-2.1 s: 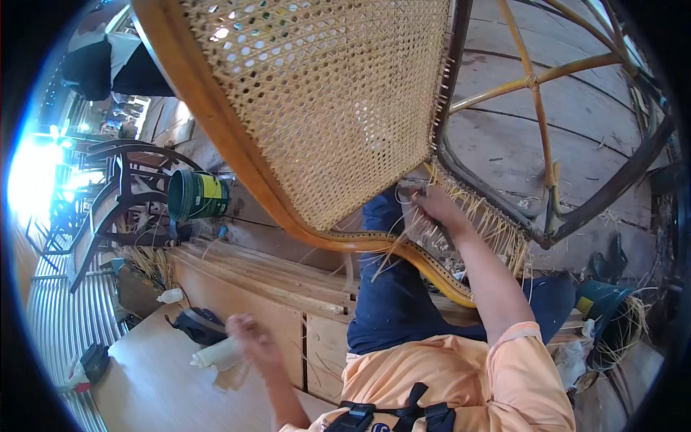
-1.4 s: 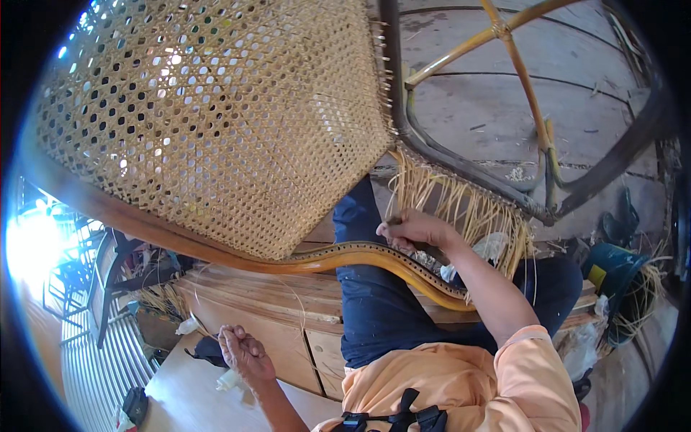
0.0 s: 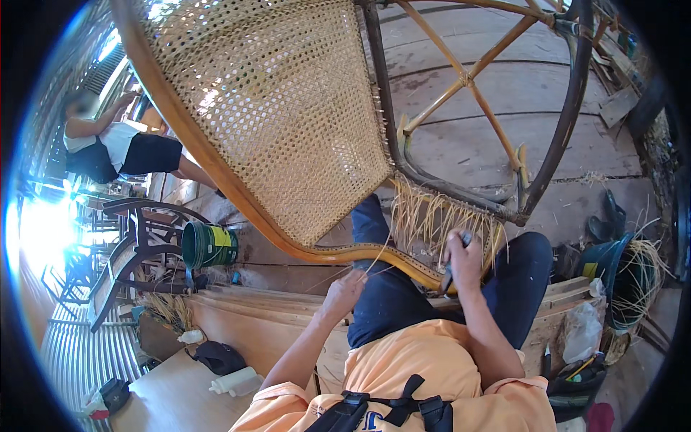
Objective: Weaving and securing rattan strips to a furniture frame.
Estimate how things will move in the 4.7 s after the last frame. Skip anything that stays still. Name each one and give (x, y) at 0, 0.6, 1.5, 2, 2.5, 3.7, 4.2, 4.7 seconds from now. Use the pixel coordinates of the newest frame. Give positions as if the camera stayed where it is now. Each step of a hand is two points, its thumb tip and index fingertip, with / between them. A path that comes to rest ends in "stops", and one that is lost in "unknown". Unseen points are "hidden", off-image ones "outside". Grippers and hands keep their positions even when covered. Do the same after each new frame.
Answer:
long thin rattan strip: (376, 259) (380, 288) (405, 299) (395, 303) (457, 267) (435, 266) (439, 290) (409, 298)
dark-handled knife: (455, 262) (481, 265) (454, 288) (451, 289) (473, 282) (446, 280) (452, 322) (485, 309)
left hand: (364, 281)/(364, 276) (346, 297)/(342, 294) (384, 251)/(384, 244) (380, 249)/(381, 242) (438, 262)/(438, 270) (425, 272)/(423, 273) (421, 285)/(421, 285) (381, 314)/(380, 312)
right hand: (453, 234)/(449, 238) (494, 224)/(492, 226) (451, 259)/(449, 264) (449, 261)/(447, 265) (476, 249)/(474, 248) (436, 291)/(435, 268) (437, 287)/(434, 283) (476, 271)/(474, 270)

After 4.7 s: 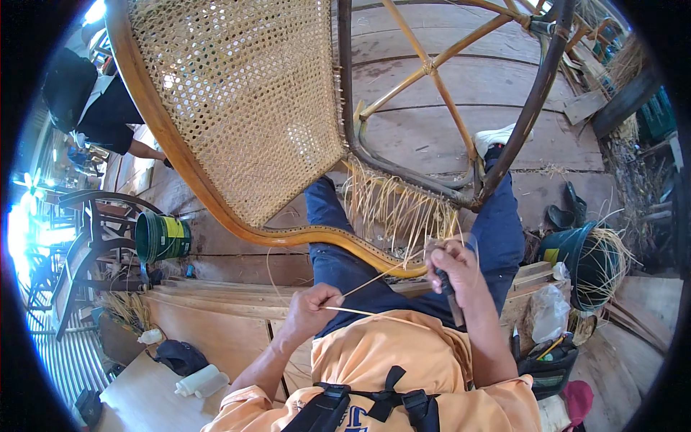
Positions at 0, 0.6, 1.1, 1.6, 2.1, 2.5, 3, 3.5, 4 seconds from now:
long thin rattan strip: (367, 283) (424, 262) (422, 289) (321, 234) (343, 231) (334, 304) (333, 304) (311, 276) (350, 283)
dark-handled knife: (449, 292) (452, 293) (454, 267) (509, 345) (480, 329) (436, 303) (424, 301) (509, 289) hidden
left hand: (339, 300)/(337, 298) (417, 273)/(418, 256) (416, 291)/(413, 291) (337, 258)/(349, 260) (371, 248)/(389, 259) (413, 268)/(413, 275) (396, 277)/(397, 282) (322, 307)/(323, 313) (414, 290)/(413, 294)
right hand: (437, 253)/(435, 252) (448, 259)/(441, 256) (443, 267)/(453, 250) (506, 340)/(510, 337) (508, 349)/(510, 342) (419, 276)/(419, 263) (410, 280)/(406, 277) (520, 246)/(513, 248) (483, 322)/(481, 312)

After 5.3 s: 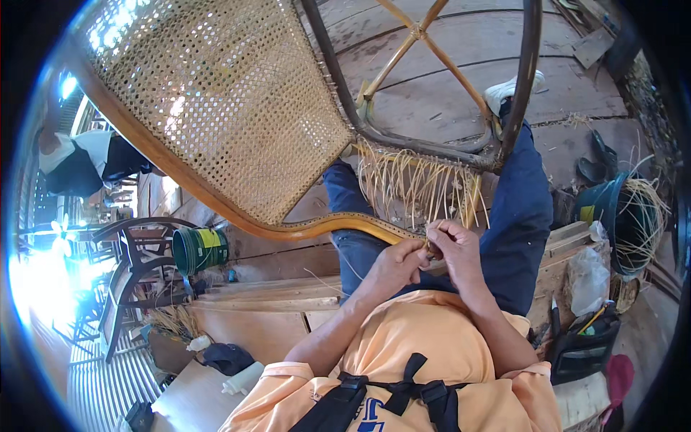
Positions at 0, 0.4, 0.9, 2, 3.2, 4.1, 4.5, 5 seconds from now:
long thin rattan strip: (416, 252) (422, 267) (427, 238) (444, 237) (454, 247) (476, 246) (476, 244) (468, 254)
dark-handled knife: hidden hidden hidden hidden (547, 338) (546, 332) (535, 328) (486, 310)
left hand: (424, 250)/(429, 254) (428, 244)/(433, 244) (432, 241)/(433, 240) (445, 241)/(443, 242) (429, 262)/(429, 265) (465, 256)/(464, 256) (461, 261)/(455, 265) (442, 252)/(445, 256)
right hand: (432, 232)/(428, 233) (441, 232)/(439, 230) (441, 230)/(440, 232) (460, 227)/(460, 219) (489, 228)/(490, 222) (542, 331)/(552, 325) (498, 279)/(501, 267) (496, 237)/(489, 244)

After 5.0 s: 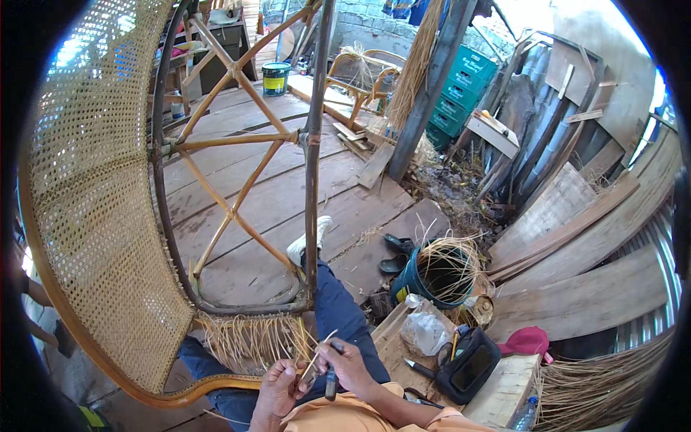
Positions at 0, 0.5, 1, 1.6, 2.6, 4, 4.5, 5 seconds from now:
long thin rattan strip: (311, 364) (309, 361) (304, 356) (305, 381) (293, 385) (308, 385) (309, 363) (304, 324)
dark-handled knife: (331, 376) (338, 382) (321, 373) (328, 372) (309, 386) (309, 378) hidden hidden
left hand: (292, 370)/(296, 373) (308, 377)/(311, 379) (305, 366)/(307, 367) (296, 396)/(297, 396) (289, 395)/(290, 396) (295, 400)/(293, 399) (291, 393)/(291, 392) (300, 339)/(297, 339)
right hand: (323, 346)/(321, 352) (336, 349)/(324, 354) (310, 360)/(307, 353) (322, 359)/(320, 359) (301, 379)/(299, 378) (309, 363)/(304, 364) (333, 322)/(329, 322) (312, 323)/(308, 325)

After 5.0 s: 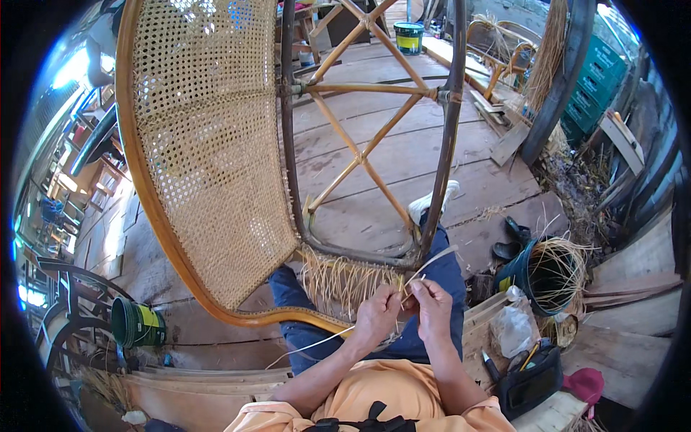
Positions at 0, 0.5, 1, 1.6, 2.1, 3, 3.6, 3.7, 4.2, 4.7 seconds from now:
long thin rattan strip: (408, 283) (406, 298) (404, 293) (410, 292) (411, 288) (405, 308) (389, 313) (391, 312) (418, 295) (443, 290)
left hand: (398, 296)/(395, 295) (392, 311)/(387, 309) (406, 289)/(405, 290) (413, 291)/(415, 292) (415, 288)/(416, 288) (402, 310)/(405, 309) (391, 314)/(391, 316) (391, 313)/(390, 315) (416, 298)/(414, 302) (442, 291)/(439, 296)
right hand: (416, 283)/(411, 285) (434, 273)/(429, 274) (418, 278)/(414, 275) (426, 279)/(426, 273) (428, 275)/(427, 272) (421, 295)/(417, 291) (514, 282)/(517, 279) (511, 286)/(514, 284) (531, 293)/(532, 291) (521, 298)/(522, 296)

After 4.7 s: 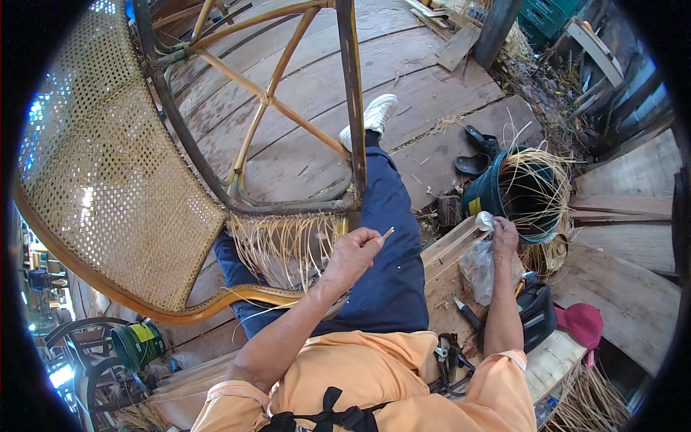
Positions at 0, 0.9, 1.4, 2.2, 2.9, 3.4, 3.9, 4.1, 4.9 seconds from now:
long thin rattan strip: (383, 237) (423, 211) (420, 211) (395, 214) (387, 218) (394, 212) (388, 206) (386, 204) (382, 208)
small glue applicator stick: (491, 220) (464, 213) (443, 214) (498, 198) (498, 222) (505, 209) (412, 208) (409, 206) (401, 209)
left hand: (381, 240)/(381, 245) (419, 215)/(418, 220) (416, 216)/(419, 217) (396, 222)/(397, 224) (383, 223)/(385, 228) (390, 215)/(392, 220) (382, 213)/(386, 217) (380, 213)/(384, 218) (374, 215)/(376, 219)
right hand: (495, 221)/(496, 218) (493, 220)/(487, 221) (463, 218)/(459, 214) (513, 205)/(512, 201) (502, 221)/(502, 219) (517, 216)/(515, 214) (436, 212)/(433, 208) (429, 211)/(426, 205) (421, 220)/(418, 212)

